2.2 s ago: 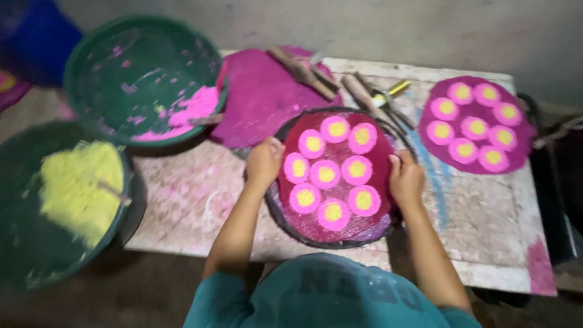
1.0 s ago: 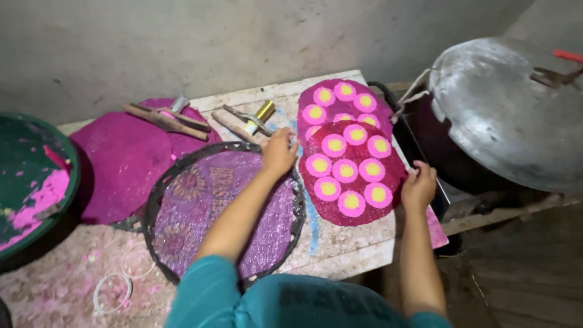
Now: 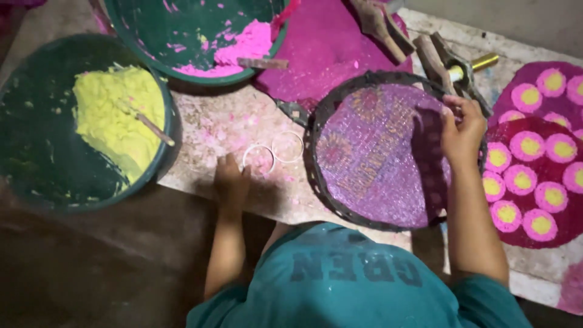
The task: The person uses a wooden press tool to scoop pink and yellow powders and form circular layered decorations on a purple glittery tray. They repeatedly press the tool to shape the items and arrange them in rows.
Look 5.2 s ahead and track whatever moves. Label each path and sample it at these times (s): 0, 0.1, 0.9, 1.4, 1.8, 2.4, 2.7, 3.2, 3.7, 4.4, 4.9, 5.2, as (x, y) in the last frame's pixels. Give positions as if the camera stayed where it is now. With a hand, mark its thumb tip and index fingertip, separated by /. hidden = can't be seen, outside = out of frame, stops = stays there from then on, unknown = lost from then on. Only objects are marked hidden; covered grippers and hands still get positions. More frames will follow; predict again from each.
wooden press half with white plunger: (375, 23) (375, 23) (370, 4) (378, 97) (342, 256) (333, 214) (343, 127) (292, 77) (262, 60) outside (166, 46) outside
wooden press half with silver barrel: (394, 23) (394, 23) (387, 2) (370, 124) (298, 235) (230, 165) (274, 149) (261, 138) (235, 125) (13, 7) (124, 75) (102, 50)
white plastic ring: (259, 161) (259, 161) (344, 143) (327, 155) stops
wooden stick coated in pink dough: (261, 64) (261, 64) (261, 64) (261, 64) (261, 64) (261, 64) (261, 64) (261, 64) (261, 64) (238, 58) (215, 97) (218, 86)
left hand: (250, 167)/(235, 157) (250, 168)/(236, 157) (334, 128)/(330, 124) (360, 119)/(360, 80) (316, 237)/(335, 222) (220, 188)/(244, 193) (278, 176)/(288, 161) (289, 141)/(279, 126) (248, 127)/(244, 105) (43, 7)/outside (141, 77)/(147, 56) (122, 41)/(125, 24)
right hand: (445, 109)/(446, 99) (435, 106)/(435, 97) (392, 26)/(400, 5) (410, 139)/(412, 124) (372, 258)/(378, 241) (388, 207)/(388, 198) (332, 183)/(347, 138) (332, 149)/(341, 136) (255, 140)/(224, 124) (208, 53)/(222, 52) (119, 84)/(110, 64) (151, 87)/(136, 44)

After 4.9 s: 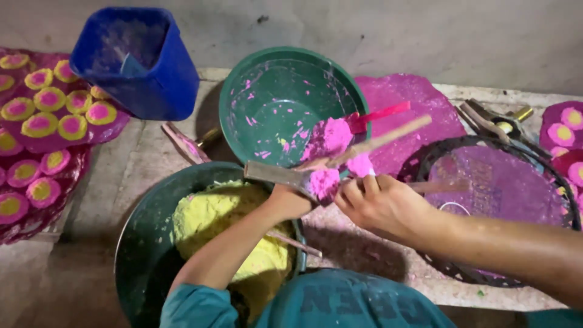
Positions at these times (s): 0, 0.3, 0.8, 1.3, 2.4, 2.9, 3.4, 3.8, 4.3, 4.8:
wooden press half with white plunger: (355, 153) (316, 117) (329, 126) (304, 105) (326, 83) (366, 123) (360, 132) (315, 114) (301, 88) (263, 64)
wooden press half with silver barrel: (314, 182) (288, 165) (297, 170) (285, 149) (311, 140) (330, 165) (316, 169) (289, 156) (290, 147) (255, 116)
wooden stick coated in pink dough: (401, 187) (414, 177) (414, 173) (428, 159) (365, 158) (403, 163) (416, 174) (420, 177) (353, 169) (366, 164)
left hand: (331, 182)/(332, 163) (307, 155)/(305, 141) (317, 165)/(313, 143) (308, 147)/(304, 140) (327, 148)/(321, 120) (340, 165)/(337, 133) (332, 171)/(333, 159) (309, 156)/(308, 152) (310, 137)/(301, 123) (275, 128)/(268, 109)
right hand: (362, 195)/(350, 180) (435, 196)/(408, 163) (444, 188)/(411, 163) (437, 183)/(407, 149) (374, 171)/(367, 150) (389, 176)/(375, 165) (402, 189)/(387, 168) (420, 194)/(405, 173) (359, 184)/(353, 162) (366, 168)/(355, 145)

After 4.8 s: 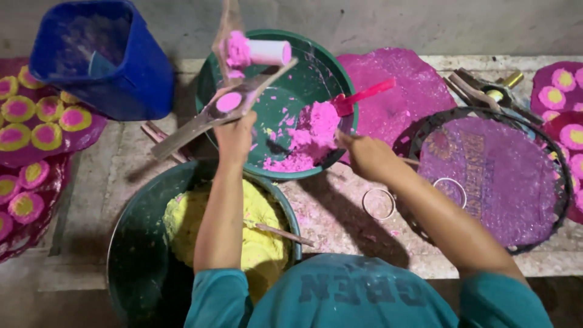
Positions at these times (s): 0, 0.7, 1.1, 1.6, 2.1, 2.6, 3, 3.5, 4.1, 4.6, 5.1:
wooden press half with white plunger: (230, 47) (509, 249) outside outside (582, 169) (521, 173) (532, 170) (516, 169) outside outside outside
wooden press half with silver barrel: (228, 104) (393, 217) (493, 217) (539, 232) (536, 189) (488, 180) (504, 181) (486, 176) outside outside outside
white plastic ring: (449, 194) (449, 194) (449, 194) (449, 194) (449, 194) (449, 194) (449, 194) (449, 194) (467, 198) (470, 150) (465, 162)
left hand: (251, 115)/(242, 96) (427, 231)/(425, 212) (535, 258)/(542, 227) (537, 153)/outside (497, 131)/(511, 114) (435, 132)/(449, 129) (448, 131)/(462, 127) (441, 120)/(454, 121) (484, 208)/(494, 158) (477, 155)/(466, 114) (470, 180)/(475, 172)
right hand: (350, 149)/(336, 126) (505, 266)/(527, 257) outside outside/(575, 251) outside/(571, 206) (553, 190)/(533, 217) (565, 186)/(555, 214) (544, 187)/(535, 213) outside outside outside

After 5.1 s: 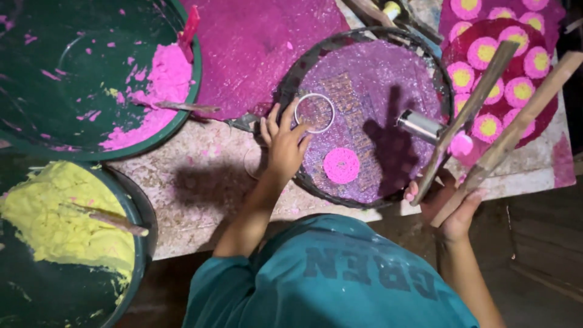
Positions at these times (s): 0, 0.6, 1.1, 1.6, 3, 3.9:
wooden press half with white plunger: (496, 150) (406, 140) (339, 120) (338, 117) (368, 80) (471, 72)
wooden press half with silver barrel: (451, 137) (366, 144) (311, 135) (313, 126) (341, 78) (438, 69)
white plastic ring: (314, 113) (313, 136) (307, 141) (307, 141) (309, 136) (343, 96)
left hand: (309, 139)/(311, 130) (304, 118)/(310, 92) (233, 74)/(256, 76) (252, 83)/(264, 85) (293, 135)/(281, 98) (348, 119)/(328, 59)
right hand: (487, 194)/(432, 164) (429, 172)/(384, 184) (369, 129)/(374, 160) (363, 126)/(373, 136) (394, 106)/(373, 108) (476, 110)/(424, 109)

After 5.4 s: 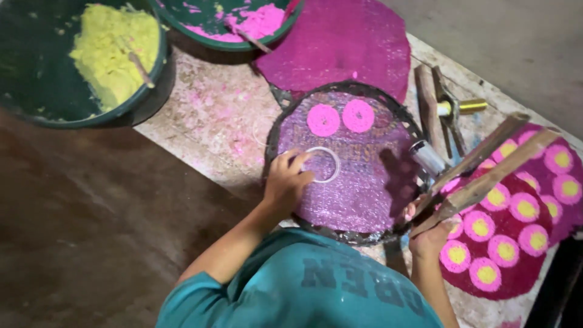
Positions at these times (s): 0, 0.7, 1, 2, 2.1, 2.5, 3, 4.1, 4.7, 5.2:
wooden press half with white plunger: (474, 191) (233, 214) (149, 192) outside outside outside outside outside outside outside
wooden press half with silver barrel: (451, 175) (195, 197) (131, 196) outside outside outside outside (103, 20) (59, 23) outside
white plastic ring: (320, 165) (284, 150) stops
wooden stick coated in pink dough: (252, 40) (252, 40) (252, 40) (239, 25) (254, 18) (235, 62) (228, 84) (230, 32) (233, 35) (235, 33)
left hand: (307, 179)/(310, 178) (196, 183)/(215, 151) (73, 165)/(90, 137) outside outside outside outside (111, 29)/(117, 7) (87, 11)/outside outside
right hand: (463, 218)/(424, 197) (247, 187)/(243, 154) (159, 182)/(189, 181) (222, 15)/(220, 9) (224, 1)/(221, 2) (194, 47)/(194, 34) (199, 74)/(192, 56) (115, 1)/outside outside outside

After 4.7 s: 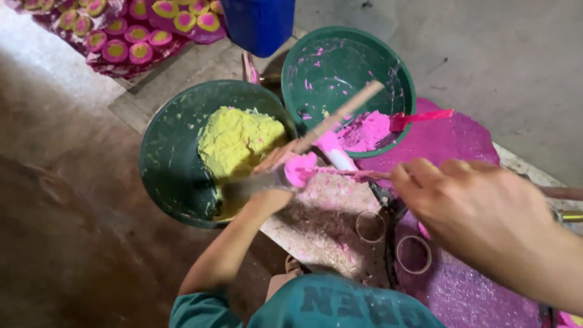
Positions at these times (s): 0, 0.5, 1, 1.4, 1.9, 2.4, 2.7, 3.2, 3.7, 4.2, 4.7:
wooden press half with white plunger: (321, 130) (292, 97) (292, 78) (271, 71) (475, 184) outside outside outside outside outside (547, 297)
wooden press half with silver barrel: (290, 173) (275, 146) (285, 142) (270, 118) (401, 230) outside outside outside (536, 316) outside (511, 308)
white plastic ring: (414, 254) (414, 254) (414, 254) (414, 254) (414, 254) (414, 254) (414, 254) (462, 295) (507, 306) stops
wooden stick coated in pink dough: (419, 179) (404, 169) (356, 162) (357, 165) (375, 156) stops
left hand: (316, 166)/(307, 144) (295, 144)/(289, 135) (305, 140)/(295, 124) (289, 115)/(279, 110) (393, 255)/(415, 244) outside outside outside/(482, 279) (517, 276)/(503, 243) (520, 282)/(546, 262) (451, 236)/(467, 230)
right hand: (415, 195)/(402, 176) (397, 179)/(385, 161) (359, 177)/(350, 153) (362, 178)/(356, 161) (511, 195)/(490, 145) outside outside outside outside outside outside/(546, 321)

